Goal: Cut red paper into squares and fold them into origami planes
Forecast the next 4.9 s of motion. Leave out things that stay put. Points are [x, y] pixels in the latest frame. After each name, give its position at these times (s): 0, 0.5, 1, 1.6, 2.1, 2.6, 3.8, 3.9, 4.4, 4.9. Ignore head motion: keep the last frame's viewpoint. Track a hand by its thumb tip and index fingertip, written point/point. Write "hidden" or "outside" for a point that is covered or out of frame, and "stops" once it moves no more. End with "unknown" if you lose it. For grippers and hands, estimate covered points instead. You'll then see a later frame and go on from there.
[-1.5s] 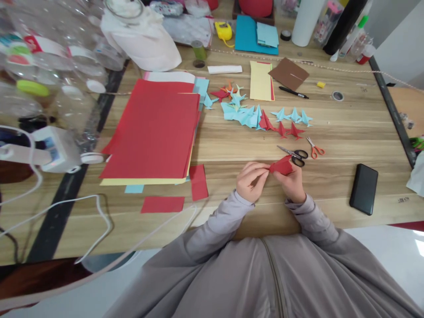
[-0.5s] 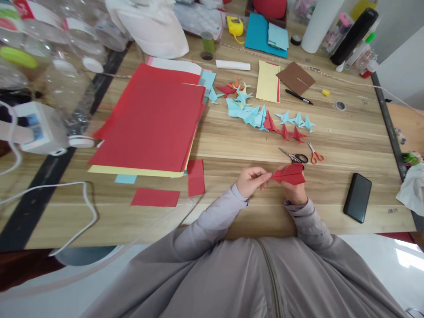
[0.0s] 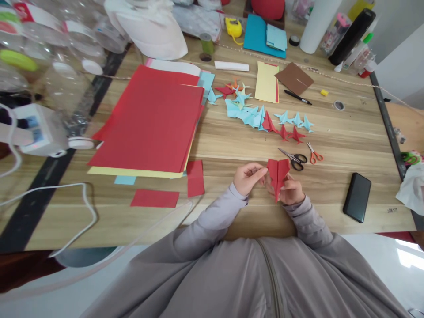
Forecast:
red paper plane: [278, 175] [269, 178] [264, 184] [264, 186] [277, 175] [284, 170] [258, 166] [258, 162] [259, 115] [247, 114]
left hand: [269, 170]/[266, 175] [256, 163]/[260, 164] [265, 171]/[265, 171] [268, 172]/[266, 173] [262, 165]/[263, 165] [272, 181]/[269, 170] [242, 150]/[240, 147] [240, 149]/[239, 146] [242, 152]/[242, 152] [242, 153]/[241, 153]
right hand: [279, 188]/[274, 181] [278, 190]/[265, 181] [272, 193]/[265, 188] [271, 193]/[265, 189] [278, 187]/[275, 181] [274, 174]/[278, 169] [261, 174]/[265, 178] [262, 171]/[266, 175] [259, 124]/[257, 127] [256, 146]/[262, 159]

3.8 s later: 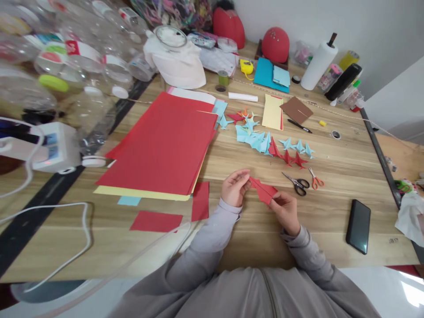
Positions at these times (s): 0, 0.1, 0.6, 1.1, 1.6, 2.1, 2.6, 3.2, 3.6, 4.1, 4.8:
red paper plane: [264, 191] [265, 187] [267, 142] [255, 140] stops
red paper sheet: [166, 148] [166, 148] [166, 148] [166, 148] [166, 148] [166, 148] [167, 147] [170, 149] [165, 145] [165, 157] [172, 159]
left hand: [251, 175]/[248, 171] [249, 174]/[246, 170] [251, 177]/[249, 176] [251, 178]/[248, 177] [254, 184]/[251, 181] [198, 169]/[185, 161] [193, 175]/[181, 163] [180, 171]/[186, 169] [181, 172]/[186, 171] [209, 182]/[214, 183] [144, 191]/[149, 188]
right hand: [267, 199]/[270, 203] [268, 196]/[272, 200] [266, 150]/[264, 152] [262, 171]/[267, 183] [287, 188]/[295, 202] [286, 187]/[295, 202] [286, 187]/[295, 200] [287, 186]/[295, 199] [287, 184]/[294, 196] [220, 184]/[226, 195] [217, 165]/[225, 179]

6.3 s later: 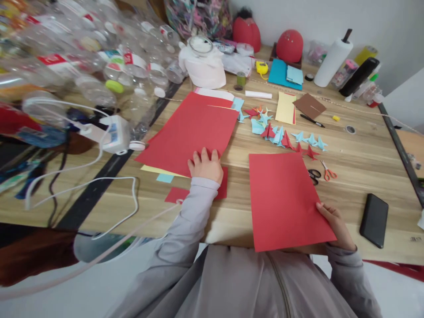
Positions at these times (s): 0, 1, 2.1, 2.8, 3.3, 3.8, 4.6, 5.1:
red paper sheet: [286, 199] [271, 199] [275, 184] [275, 190] [276, 191] [277, 195] [269, 189] [269, 190]
left hand: [218, 160]/[215, 149] [248, 204]/[251, 200] [251, 189]/[247, 181] [272, 204]/[271, 186] [277, 212]/[272, 188] unknown
right hand: [314, 204]/[312, 210] [318, 183]/[317, 174] [301, 193]/[301, 201] [301, 192]/[304, 202] [300, 191]/[304, 201] stops

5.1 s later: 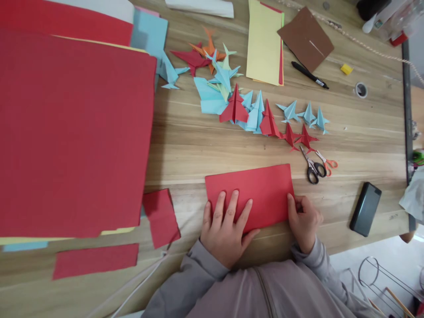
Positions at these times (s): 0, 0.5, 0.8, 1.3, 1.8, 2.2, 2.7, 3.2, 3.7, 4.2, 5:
left hand: [259, 226]/[251, 201] [259, 226]/[251, 201] [258, 227]/[251, 201] [259, 227]/[252, 201] [261, 229]/[253, 200] [246, 213]/[239, 192] [244, 212]/[231, 190] [243, 213]/[230, 192] [244, 210]/[224, 186] [252, 213]/[232, 182] [258, 219]/[263, 194]
right hand: [289, 195]/[292, 205] [287, 193]/[289, 177] [276, 191]/[280, 172] [276, 190]/[280, 172] [277, 191]/[283, 172] [278, 191]/[281, 171] [278, 191]/[283, 172] [278, 191]/[284, 172] [278, 191]/[283, 172] [277, 189]/[282, 171] [274, 189]/[281, 169]

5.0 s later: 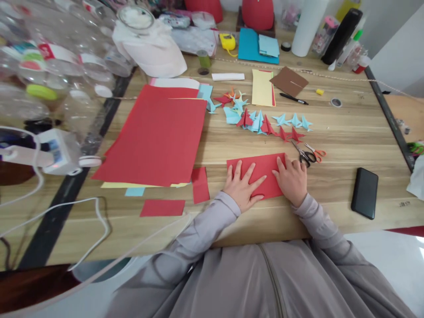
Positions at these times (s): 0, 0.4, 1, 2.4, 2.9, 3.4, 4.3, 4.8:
red paper sheet: [258, 177] [260, 176] [259, 171] [258, 171] [260, 171] [260, 162] stops
left hand: [262, 196]/[265, 176] [261, 199]/[261, 175] [262, 192]/[264, 170] [235, 207]/[246, 194] [261, 213]/[258, 188] [261, 204]/[258, 182] [244, 199]/[238, 179] [265, 196]/[262, 179]
right hand: [273, 171]/[277, 158] [246, 178]/[253, 159] [269, 172]/[275, 155] [259, 178]/[266, 158] [251, 200]/[257, 176] [254, 203]/[260, 182] [286, 186]/[287, 175] [263, 192]/[262, 181]

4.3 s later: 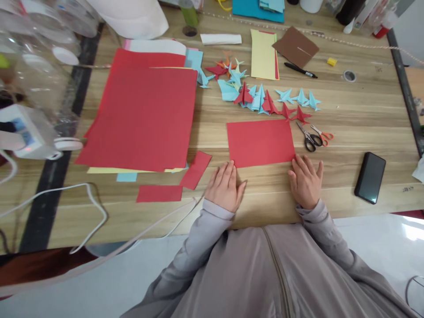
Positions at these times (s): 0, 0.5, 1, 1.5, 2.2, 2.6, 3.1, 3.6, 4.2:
red paper sheet: [261, 143] [260, 143] [247, 145] [246, 145] [250, 149] [268, 154] [259, 156] [248, 161] [242, 159]
left hand: [244, 184]/[237, 164] [267, 182]/[263, 164] [251, 177]/[249, 166] [255, 168]/[254, 164] [258, 167]/[253, 170] [229, 171]/[228, 173] [262, 175]/[265, 173] [262, 183]/[263, 182] [249, 180]/[254, 179]
right hand: [289, 171]/[290, 160] [264, 177]/[263, 166] [270, 174]/[268, 166] [264, 166]/[261, 163] [268, 169]/[262, 168] [293, 170]/[287, 168] [277, 175]/[268, 172] [271, 180]/[264, 182] [286, 179]/[282, 173]

